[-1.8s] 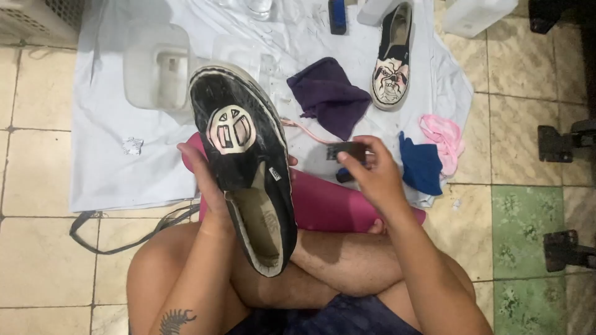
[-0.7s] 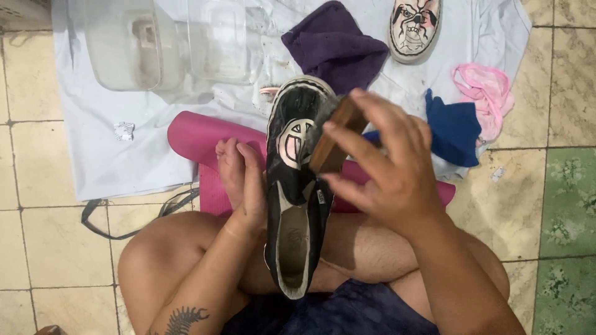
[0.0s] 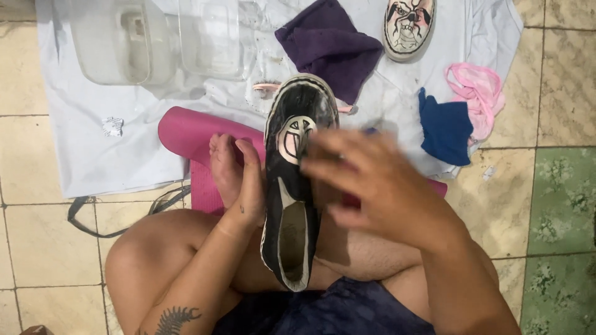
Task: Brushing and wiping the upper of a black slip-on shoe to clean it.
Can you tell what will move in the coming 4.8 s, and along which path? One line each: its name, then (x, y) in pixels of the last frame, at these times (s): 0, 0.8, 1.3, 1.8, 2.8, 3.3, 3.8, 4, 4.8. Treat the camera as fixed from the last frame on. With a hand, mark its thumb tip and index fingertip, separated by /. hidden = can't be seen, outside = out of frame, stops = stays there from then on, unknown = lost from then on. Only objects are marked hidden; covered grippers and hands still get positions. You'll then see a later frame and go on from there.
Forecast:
black slip-on shoe with round emblem: (292, 181) (289, 172) (285, 164) (290, 165) (288, 161) (285, 162) (284, 158) (272, 155) (241, 152)
wooden shoe brush: (324, 177) (330, 167) (311, 224) (315, 177) (315, 160) (311, 161) (312, 211) (310, 183) (292, 233)
left hand: (242, 144)/(239, 154) (228, 147)/(228, 142) (220, 162)/(213, 140) (229, 142)/(234, 150) (235, 140)/(234, 145) (231, 140)/(232, 152) (220, 164)/(212, 142) (208, 149)/(214, 127) (176, 126)/(265, 116)
right hand: (329, 201)/(307, 154) (326, 216)/(321, 140) (323, 249)/(295, 179) (317, 231)/(299, 153) (312, 201)/(312, 137) (305, 208)/(309, 137) (320, 243)/(296, 173) (312, 232)/(304, 149) (295, 272)/(287, 180)

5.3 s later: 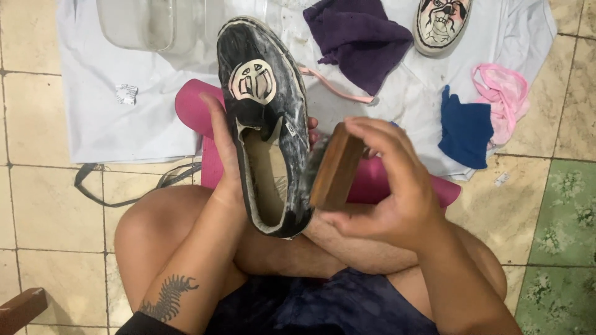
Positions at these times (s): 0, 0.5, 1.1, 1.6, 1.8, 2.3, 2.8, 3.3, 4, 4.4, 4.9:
black slip-on shoe with round emblem: (266, 128) (265, 127) (265, 126) (259, 126) (263, 124) (259, 130) (254, 127) stops
wooden shoe brush: (334, 170) (314, 224) (325, 188) (332, 173) (310, 226) (336, 167) (312, 219) (335, 171) (322, 197) (309, 214) (331, 179)
left hand: (203, 96)/(298, 104) (204, 97)/(296, 105) (203, 97)/(293, 101) (200, 96)/(286, 95) (201, 96)/(285, 97) (199, 98)/(284, 95) (193, 98)/(278, 96) stops
right hand: (323, 221)/(351, 133) (316, 271)/(328, 164) (313, 234)/(351, 143) (311, 231)/(361, 142) (308, 274)/(338, 165) (318, 218)/(364, 136) (306, 255)/(332, 169) (315, 223)/(364, 140) (305, 238)/(347, 154) (302, 260)/(336, 164) (311, 227)/(359, 147)

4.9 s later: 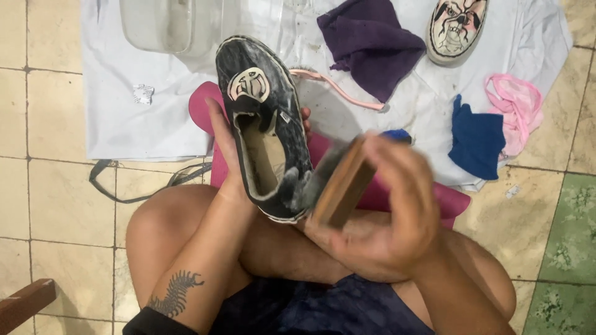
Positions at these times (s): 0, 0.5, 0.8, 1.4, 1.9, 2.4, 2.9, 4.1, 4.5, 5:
black slip-on shoe with round emblem: (264, 129) (263, 129) (264, 129) (278, 130) (306, 152) (318, 163) (328, 177) (326, 171) (326, 178) (325, 170)
wooden shoe brush: (342, 182) (333, 190) (337, 183) (337, 196) (364, 146) (366, 154) (386, 133) (398, 129) (360, 162) (343, 198)
left hand: (210, 99)/(291, 97) (210, 97)/(290, 96) (210, 98)/(293, 99) (223, 91)/(310, 103) (257, 110)/(263, 131) (273, 124)/(267, 139) (290, 130)/(269, 137) (290, 133)/(267, 141) (295, 142)/(260, 126) (293, 133)/(269, 141)
right hand: (320, 229)/(371, 152) (313, 240)/(362, 160) (317, 236)/(366, 158) (326, 243)/(351, 159) (343, 186)/(384, 114) (354, 202)/(377, 123) (368, 167)/(405, 106) (374, 172)/(426, 98) (348, 202)/(373, 128) (338, 239)/(342, 159)

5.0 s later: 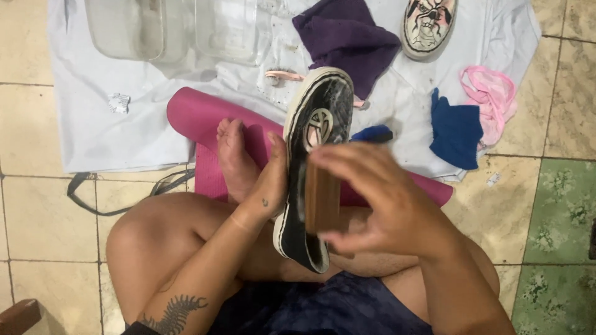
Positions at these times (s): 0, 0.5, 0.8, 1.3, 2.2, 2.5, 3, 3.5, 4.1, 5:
black slip-on shoe with round emblem: (305, 169) (303, 155) (302, 156) (309, 161) (308, 156) (306, 153) (307, 155) (306, 152) (299, 151) (294, 150)
wooden shoe brush: (321, 195) (306, 219) (311, 208) (311, 218) (307, 240) (304, 239) (313, 180) (309, 248) (309, 236) (340, 281)
left hand: (271, 134)/(247, 144) (271, 118)/(287, 121) (265, 122)/(255, 130) (256, 132)/(239, 139) (252, 131)/(239, 136) (260, 122)/(269, 121) (256, 129)/(241, 139) (257, 129)/(241, 135) (265, 117)/(255, 129) (259, 117)/(240, 142)
right hand: (320, 237)/(316, 157) (310, 250)/(292, 183) (314, 250)/(299, 180) (317, 256)/(293, 194) (315, 274)/(288, 200) (311, 272)/(284, 195) (306, 229)/(305, 154) (318, 278)/(278, 216) (319, 275)/(282, 214) (352, 314)/(304, 253)

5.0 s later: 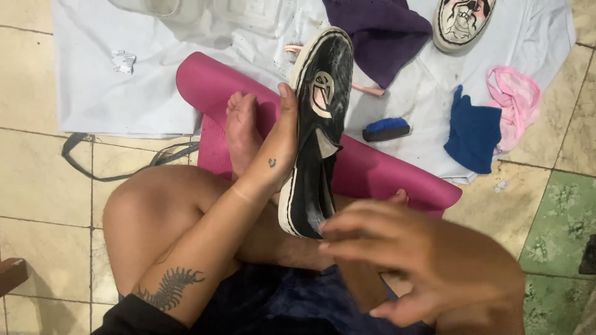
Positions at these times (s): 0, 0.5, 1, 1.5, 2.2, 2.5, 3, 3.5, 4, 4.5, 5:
black slip-on shoe with round emblem: (315, 134) (322, 136) (326, 140) (321, 136) (320, 138) (321, 134) (330, 138) (325, 136) (326, 147) (323, 131) (279, 91)
wooden shoe brush: (359, 277) (321, 215) (343, 168) (335, 179) (330, 182) (335, 170) (324, 224) (338, 158) (361, 128) (323, 194) (494, 84)
left hand: (282, 94)/(258, 118) (291, 95)/(260, 118) (305, 90)/(324, 100) (290, 101)/(259, 102) (287, 94)/(260, 120) (293, 91)/(323, 91) (303, 94)/(326, 104) (306, 93)/(337, 111) (310, 100)/(329, 101) (298, 93)/(315, 99) (216, 61)/(277, 34)
right hand: (367, 311)/(323, 245) (321, 250)/(308, 183) (328, 215)/(340, 139) (323, 213)/(330, 151) (319, 215)/(330, 150) (324, 220)/(338, 143) (327, 257)/(308, 193) (322, 204)/(338, 135) (335, 173)/(381, 104) (318, 233)/(312, 164) (541, 73)/(492, 65)

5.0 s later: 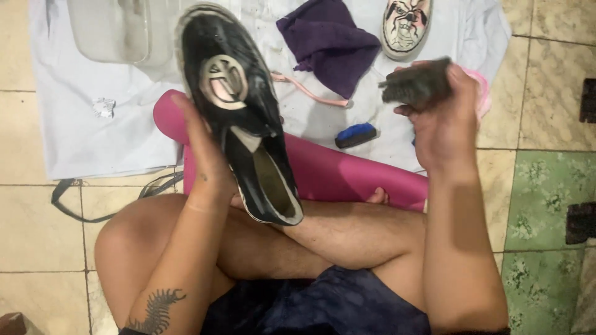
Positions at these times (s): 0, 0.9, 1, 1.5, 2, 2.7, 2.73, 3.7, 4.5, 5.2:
black slip-on shoe with round emblem: (240, 115) (264, 154) (267, 152) (294, 171) (301, 193) (303, 191) (303, 189) (302, 195) (299, 179) (299, 173)
wooden shoe brush: (416, 85) (381, 111) stops
blue cloth: (429, 118) (441, 112) (464, 93) (322, 122) (314, 145) (320, 134) (320, 132) (331, 138) stops
left hand: (178, 98)/(233, 68) (207, 108)/(206, 110) (215, 122)/(208, 113) (250, 133)/(227, 117) (280, 154)/(249, 125) (284, 128)/(313, 128) (282, 133)/(314, 127) (290, 147)/(316, 144) (263, 135)/(238, 135) (248, 133)/(226, 131)
right hand: (452, 71)/(418, 69) (459, 117)/(466, 117) (477, 98)/(485, 94) (343, 137)/(350, 114) (336, 117)/(346, 87) (361, 121)/(390, 79) (341, 133)/(372, 84) (334, 129)/(348, 80) (336, 137)/(348, 79) (335, 123)/(339, 114)

